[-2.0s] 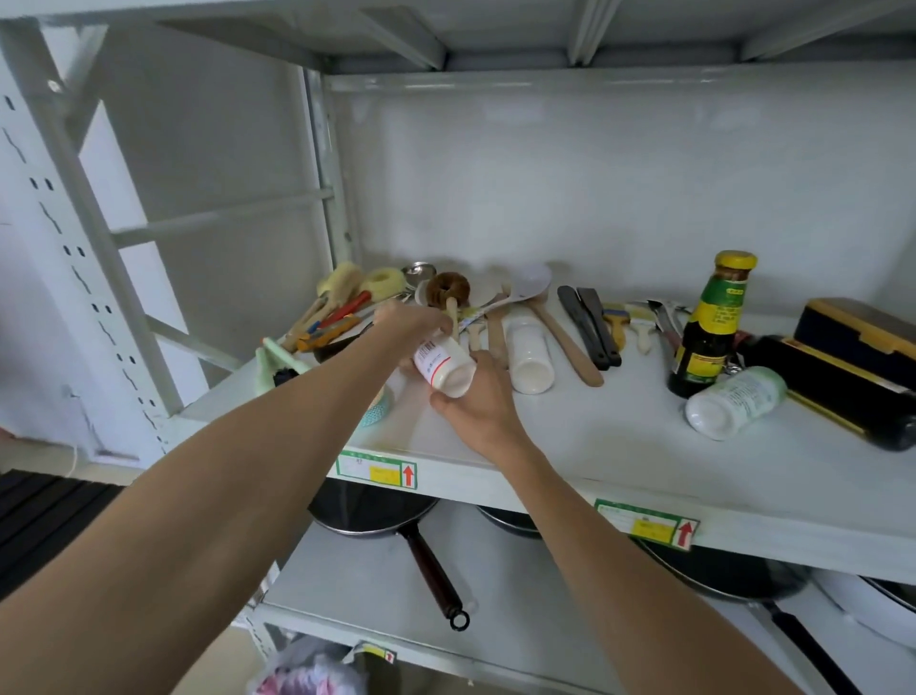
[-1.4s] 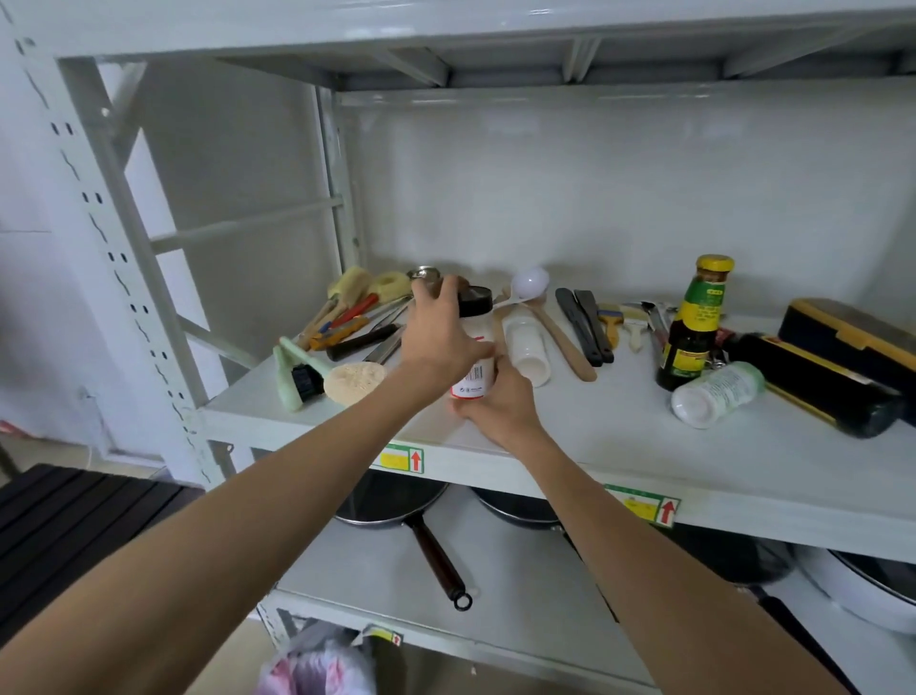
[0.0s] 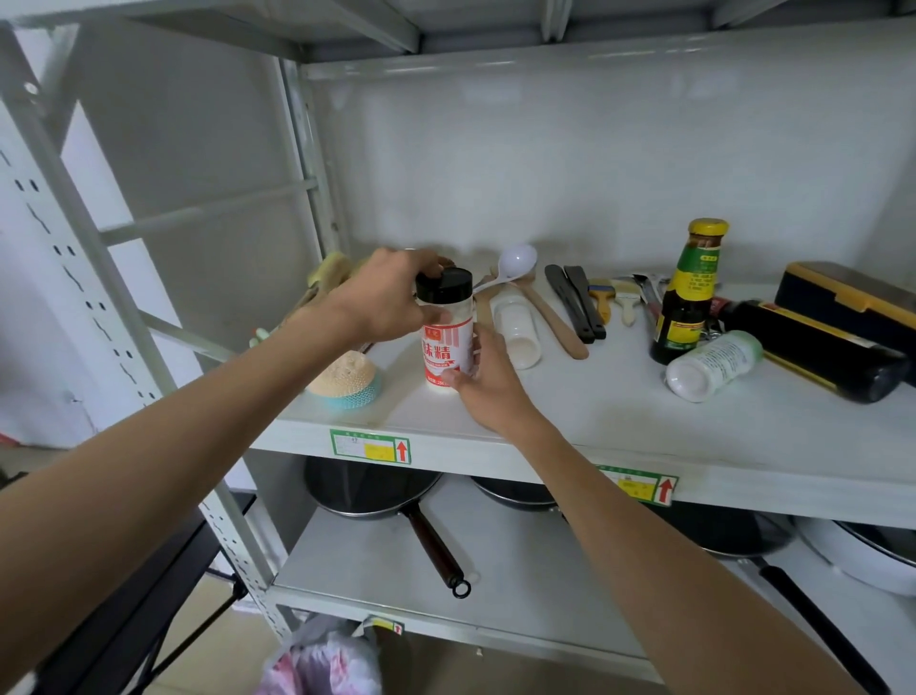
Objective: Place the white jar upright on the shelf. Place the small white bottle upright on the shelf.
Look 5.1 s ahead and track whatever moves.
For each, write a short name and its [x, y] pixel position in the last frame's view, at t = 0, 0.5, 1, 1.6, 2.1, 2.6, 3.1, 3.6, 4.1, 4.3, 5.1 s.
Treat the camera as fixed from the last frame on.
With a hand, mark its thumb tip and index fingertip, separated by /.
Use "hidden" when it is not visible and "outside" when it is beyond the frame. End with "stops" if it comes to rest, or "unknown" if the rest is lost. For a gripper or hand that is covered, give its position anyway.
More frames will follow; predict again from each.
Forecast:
white jar with black lid and red label: [447, 330] [446, 329] [448, 332] [487, 326] stops
small white bottle with orange label: [517, 328] [517, 328] [517, 328] [520, 341] [547, 338] [542, 325] [562, 318] [560, 322] [555, 328] stops
left hand: [445, 313]/[435, 271] [444, 306]/[436, 264] [443, 309]/[431, 268] [547, 275]/[533, 268] [546, 298]/[543, 309] [569, 289]/[521, 293] [584, 319]/[560, 305] [565, 286]/[569, 277] [578, 281]/[566, 281] [585, 284]/[559, 287] [591, 295]/[555, 281]
right hand: [445, 372]/[457, 332] [440, 370]/[459, 336] [441, 376]/[466, 338] [495, 362]/[503, 326] [555, 355]/[560, 332] [537, 327]/[554, 335] [543, 361]/[570, 343] [524, 351]/[554, 336] [521, 355]/[559, 335] [526, 353]/[552, 333] [519, 360]/[543, 335]

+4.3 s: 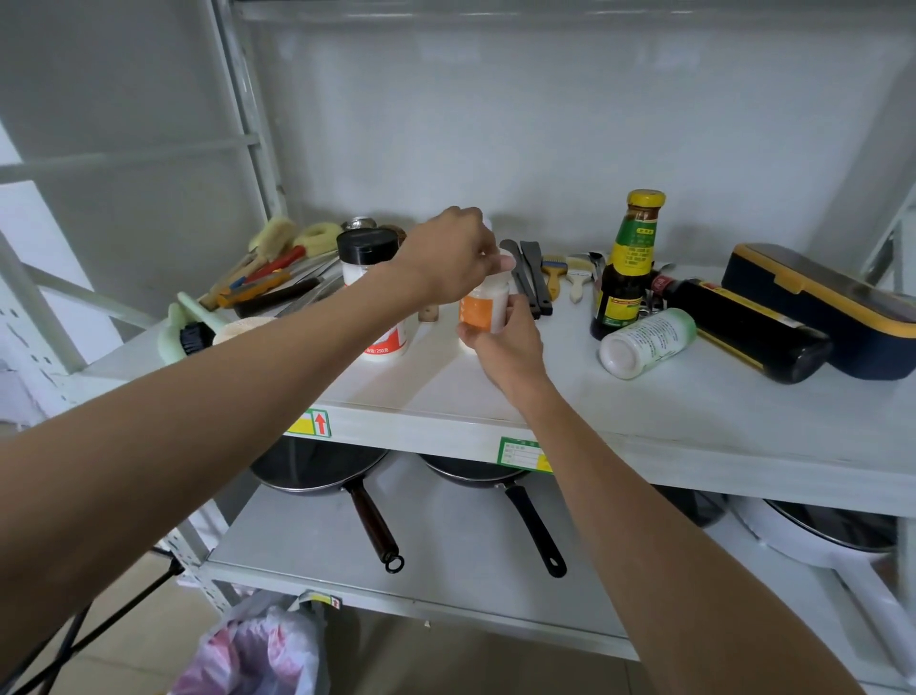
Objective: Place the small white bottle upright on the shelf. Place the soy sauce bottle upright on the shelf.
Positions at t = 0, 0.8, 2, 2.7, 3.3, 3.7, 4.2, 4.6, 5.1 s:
sauce bottle with yellow cap: [627, 267] [627, 267] [627, 267] [608, 266] [587, 276] [570, 286] [570, 286] [571, 285] [579, 290]
left hand: [514, 252]/[492, 256] [521, 264]/[486, 248] [626, 354]/[583, 321] [597, 326]/[590, 292] [590, 337]/[573, 311] [574, 352]/[555, 318] [576, 351]/[551, 319] [585, 354]/[550, 323] [587, 357]/[561, 328]
right hand: [457, 324]/[488, 306] [450, 332]/[480, 307] [662, 251]/[678, 227] [636, 207]/[612, 195] [598, 205]/[592, 200] [580, 208]/[572, 203] [577, 212]/[570, 205] [587, 211]/[569, 205] [597, 200]/[578, 213]

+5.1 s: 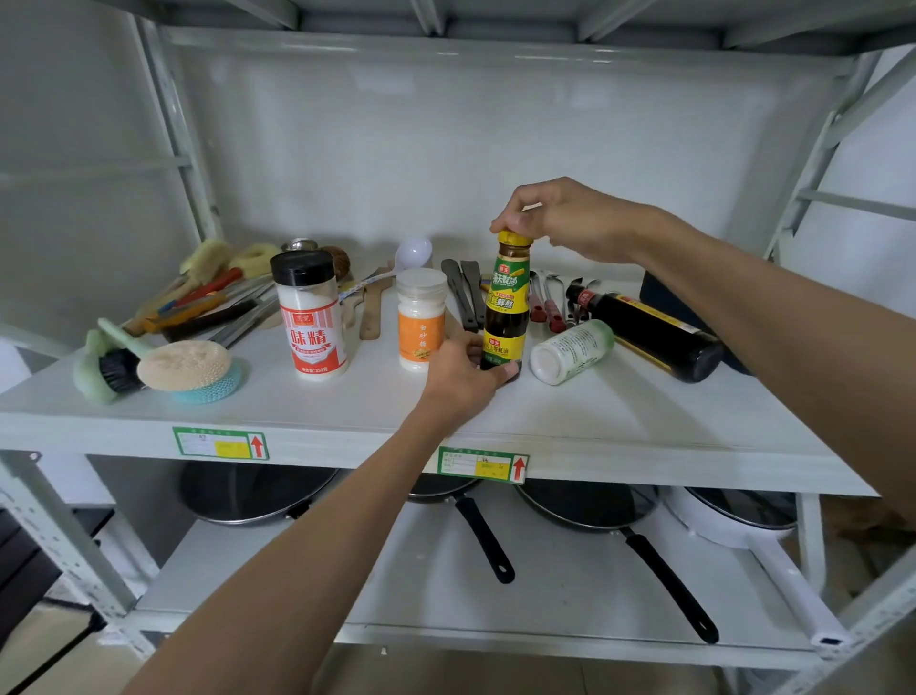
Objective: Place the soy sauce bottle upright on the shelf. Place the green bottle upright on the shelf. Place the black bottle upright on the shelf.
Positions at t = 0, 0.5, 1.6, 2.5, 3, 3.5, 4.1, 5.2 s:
green and white shaker bottle: [571, 353] [571, 353] [579, 351] [584, 336] [585, 343] [584, 338] [581, 337] [596, 331]
tall black bottle with yellow and red label: [647, 332] [647, 332] [647, 332] [647, 332] [647, 332] [647, 332] [647, 332] [670, 333]
left hand: [517, 366]/[493, 341] [521, 377]/[490, 344] [573, 379]/[566, 324] [584, 367]/[556, 340] [598, 379]/[555, 353] [598, 381]/[555, 356] [586, 378]/[557, 358] [671, 349]/[668, 347]
right hand: [514, 224]/[500, 236] [516, 233]/[505, 231] [591, 303]/[601, 319] [580, 299]/[598, 301] [564, 306]/[594, 299] [594, 312]/[578, 286] [582, 317]/[585, 279] [676, 357]/[717, 336]

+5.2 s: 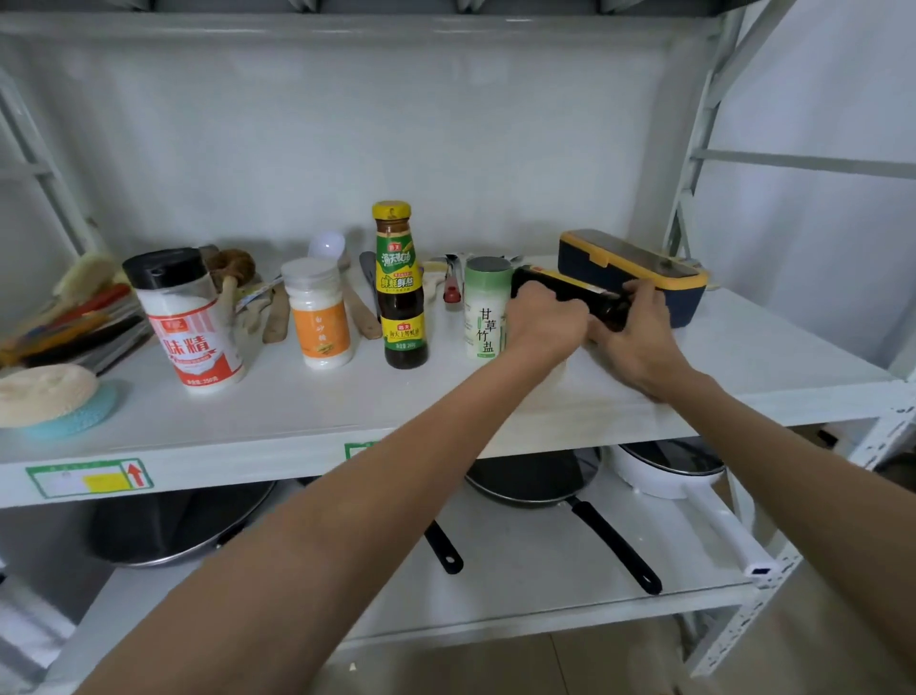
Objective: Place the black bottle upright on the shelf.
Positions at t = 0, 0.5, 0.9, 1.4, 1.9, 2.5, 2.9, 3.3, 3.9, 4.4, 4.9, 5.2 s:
tall black bottle with yellow and red label: [564, 294] [587, 307] [586, 307] [580, 277] [600, 236] [609, 239] [603, 249] stops
left hand: [569, 311]/[567, 310] [568, 268]/[538, 283] unknown
right hand: [582, 320]/[620, 294] [596, 316]/[621, 305] [594, 313]/[620, 314] [592, 318]/[604, 313] [584, 336]/[593, 326] [580, 342]/[590, 330] [645, 292]/[636, 279] [606, 180]/[607, 146] [575, 181]/[601, 166] [592, 185]/[608, 154] [590, 187]/[594, 159] [590, 184]/[600, 168]

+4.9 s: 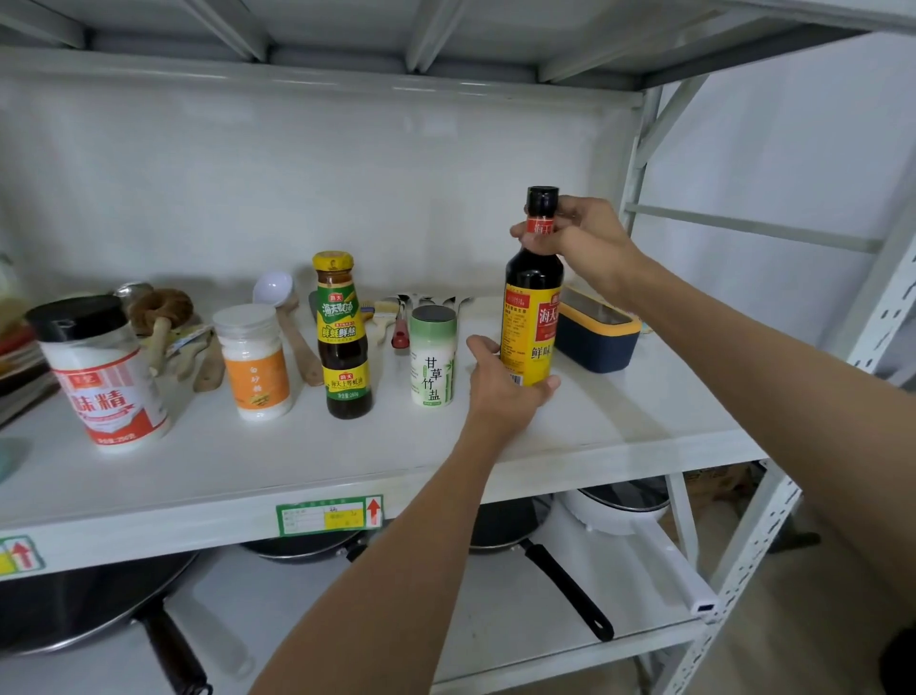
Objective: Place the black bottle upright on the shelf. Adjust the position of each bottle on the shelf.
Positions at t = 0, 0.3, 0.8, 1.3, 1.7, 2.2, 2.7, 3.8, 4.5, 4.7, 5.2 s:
green and white shaker bottle: [432, 355] [432, 355] [432, 355] [432, 355] [432, 355] [432, 355] [432, 355] [450, 351] [477, 347] stops
tall black bottle with yellow and red label: [532, 294] [538, 296] [537, 298] [537, 300] [540, 299] [569, 298] [598, 295] stops
left hand: [553, 380]/[503, 350] [548, 377]/[511, 343] [544, 377]/[515, 354] [428, 354]/[418, 324] [369, 415]/[313, 371] [355, 396]/[327, 373] [354, 393]/[333, 375] [355, 393]/[333, 375] [356, 395]/[330, 374] [350, 398]/[318, 376] [298, 402]/[270, 371]
right hand: [528, 242]/[531, 215] [528, 239]/[537, 224] [563, 275]/[565, 272] [534, 399]/[541, 365] [513, 374]/[541, 344] [542, 374]/[567, 352] [555, 388]/[599, 347] [432, 387]/[460, 366] [467, 412]/[499, 358] [381, 422]/[405, 362] [335, 408]/[361, 379]

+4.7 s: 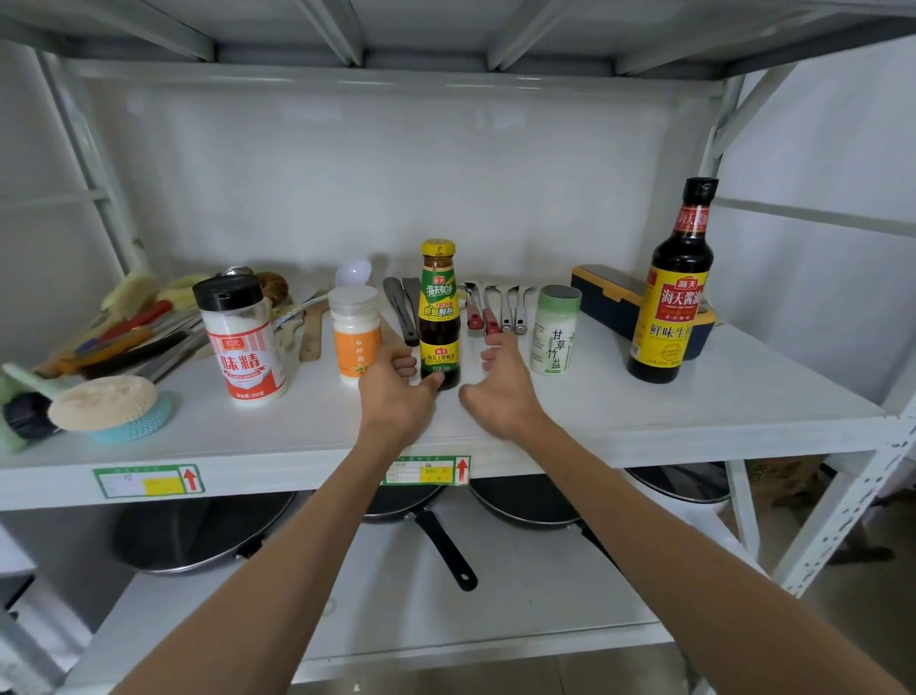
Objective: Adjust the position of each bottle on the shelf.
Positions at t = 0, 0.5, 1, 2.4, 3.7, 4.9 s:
white jar with black lid and red label: [242, 338] [242, 338] [242, 338] [242, 338] [255, 325] [253, 324]
small white bottle with orange label: [356, 335] [356, 335] [358, 335] [373, 328] stops
sauce bottle with yellow cap: [439, 315] [437, 315] [444, 314] [474, 304] stops
left hand: [441, 371]/[412, 351] [398, 372]/[378, 343] [375, 366]/[340, 352] [383, 361]/[352, 346] [266, 368]/[242, 373] [258, 374]/[247, 381]
right hand: [466, 394]/[486, 342] [427, 379]/[447, 356] [435, 373]/[452, 348] [461, 371]/[480, 336] [461, 369]/[480, 339] [629, 362]/[673, 349]

